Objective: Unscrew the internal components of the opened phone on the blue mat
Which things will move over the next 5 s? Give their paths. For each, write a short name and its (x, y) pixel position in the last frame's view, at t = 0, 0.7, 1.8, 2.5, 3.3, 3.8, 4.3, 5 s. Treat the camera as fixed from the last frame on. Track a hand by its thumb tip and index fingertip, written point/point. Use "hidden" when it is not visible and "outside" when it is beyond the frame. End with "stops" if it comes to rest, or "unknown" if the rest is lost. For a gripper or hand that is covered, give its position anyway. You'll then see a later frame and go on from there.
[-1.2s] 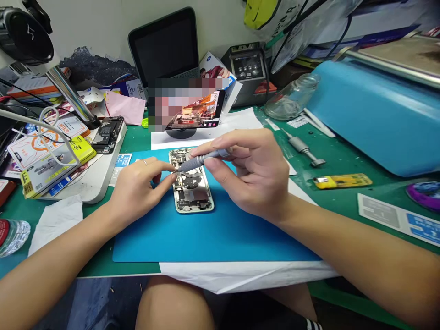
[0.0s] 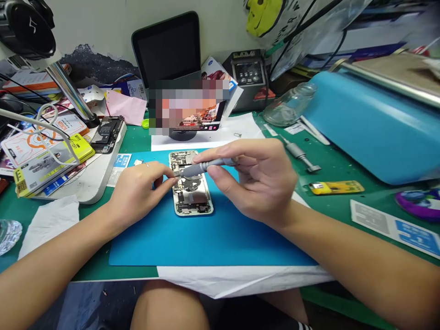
grey precision screwdriver: (205, 167) (218, 165) (222, 163) (223, 163) (223, 164) stops
right hand: (209, 173)/(213, 158) (201, 181)/(226, 137) (202, 180)/(232, 139) (203, 179)/(234, 139) (202, 179)/(230, 141) (201, 180)/(225, 140) stops

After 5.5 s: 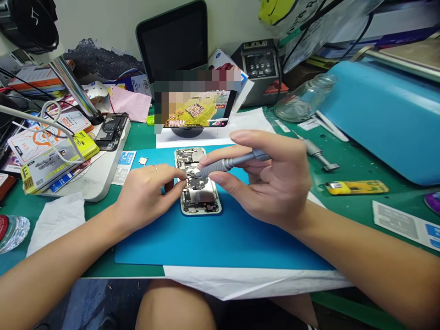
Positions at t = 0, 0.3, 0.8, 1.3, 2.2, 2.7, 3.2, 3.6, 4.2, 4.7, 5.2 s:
grey precision screwdriver: (230, 163) (228, 164) (228, 164) (227, 164) (228, 164) (227, 164) (226, 165) (226, 163) (225, 164) (218, 170) (214, 172)
left hand: (182, 181)/(185, 182) (182, 181)/(185, 182) (182, 182)/(185, 182) (182, 182)/(185, 183) (183, 183)/(185, 182) (182, 183)/(186, 182) (184, 183)/(187, 182) (185, 183)/(187, 181) (187, 183)/(188, 183) (184, 177)/(185, 182) (185, 194)/(171, 199)
right hand: (209, 180)/(241, 138) (208, 181)/(239, 142) (209, 181)/(237, 142) (208, 181)/(235, 142) (208, 181)/(239, 141) (208, 181)/(237, 143) (208, 181)/(235, 143) (209, 179)/(237, 141) (208, 181)/(234, 140) (204, 185)/(224, 138) (204, 187)/(207, 150)

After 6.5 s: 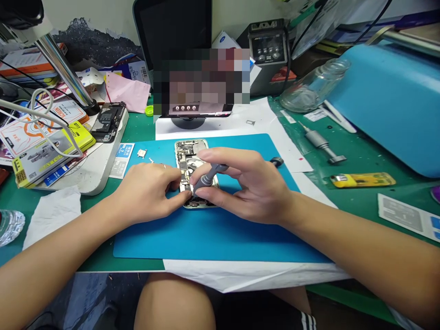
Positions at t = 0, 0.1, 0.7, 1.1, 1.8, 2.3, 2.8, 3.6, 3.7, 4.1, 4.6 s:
grey precision screwdriver: (208, 177) (207, 177) (215, 166) (227, 149) (226, 151) (227, 152) (227, 154) (209, 177) (210, 176) (207, 178) (218, 165)
left hand: (186, 190)/(171, 194) (186, 191)/(171, 195) (184, 188)/(172, 194) (194, 194)/(199, 187) (195, 192)/(197, 195) (195, 192)/(195, 195) (197, 194)/(196, 191) (185, 194)/(173, 200) (186, 193)/(172, 199) (187, 194)/(172, 200) (183, 193)/(186, 195)
right hand: (200, 195)/(200, 157) (200, 195)/(199, 158) (203, 184)/(207, 142) (211, 164)/(228, 115) (210, 166)/(228, 116) (211, 167)/(228, 119) (210, 171)/(231, 122) (200, 192)/(205, 156) (200, 193)/(205, 156) (200, 195)/(200, 156) (205, 182)/(218, 134)

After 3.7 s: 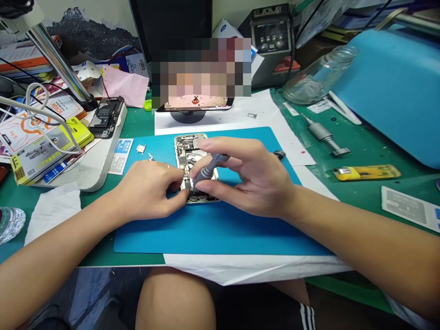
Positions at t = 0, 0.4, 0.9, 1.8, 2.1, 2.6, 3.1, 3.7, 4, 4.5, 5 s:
grey precision screwdriver: (208, 170) (206, 172) (217, 158) (224, 149) (224, 149) (222, 151) (216, 169) (206, 175) (205, 175) stops
left hand: (185, 188)/(171, 195) (186, 190)/(171, 196) (182, 188)/(185, 190) (192, 189)/(194, 193) (193, 189)/(195, 192) (181, 187)/(179, 190) (186, 190)/(171, 193) stops
right hand: (200, 187)/(203, 148) (199, 189)/(199, 148) (204, 176)/(217, 124) (208, 166)/(225, 113) (208, 167)/(226, 117) (206, 170)/(228, 113) (206, 188)/(222, 145) (200, 190)/(205, 151) (199, 191)/(201, 153) (200, 195)/(189, 152) (200, 190)/(196, 154)

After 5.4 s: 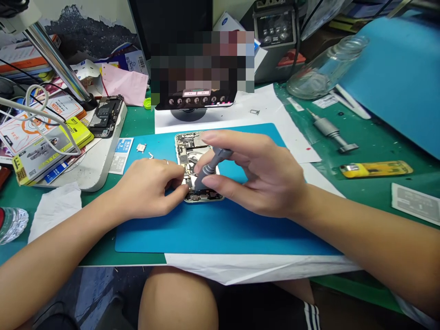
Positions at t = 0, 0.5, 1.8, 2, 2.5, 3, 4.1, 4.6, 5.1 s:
grey precision screwdriver: (209, 168) (219, 155) (229, 145) (229, 145) (222, 155) (207, 172) (203, 180) (201, 182) (202, 183)
left hand: (186, 186)/(174, 193) (186, 189)/(186, 189) (197, 188)/(198, 191) (197, 188)/(198, 190) (183, 185)/(174, 187) (187, 188)/(173, 191) (187, 188)/(173, 192) (188, 188)/(175, 189) (188, 188)/(174, 189)
right hand: (206, 183)/(208, 138) (211, 171)/(225, 117) (217, 162)/(249, 103) (215, 164)/(247, 105) (213, 170)/(239, 117) (204, 188)/(207, 151) (205, 195)/(192, 163) (204, 193)/(183, 170) (204, 192)/(182, 174)

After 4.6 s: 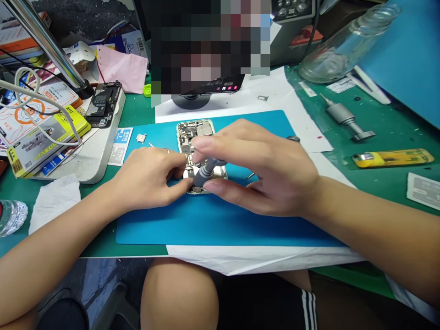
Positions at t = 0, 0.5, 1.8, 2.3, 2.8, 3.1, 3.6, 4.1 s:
grey precision screwdriver: (206, 171) (207, 172) (206, 173) (203, 176) (202, 175) (205, 174) (224, 149) (261, 102)
left hand: (189, 179)/(176, 180) (190, 179)/(175, 180) (182, 150)/(174, 169) (171, 142)/(183, 136) (185, 162)/(194, 127) (176, 142)/(189, 117) (172, 135)/(189, 115) (173, 136)/(190, 118)
right hand: (208, 183)/(186, 155) (207, 182)/(184, 161) (206, 183)/(185, 160) (214, 202)/(177, 172) (206, 179)/(179, 159) (203, 189)/(181, 163) (210, 168)/(229, 95) (238, 123)/(254, 66)

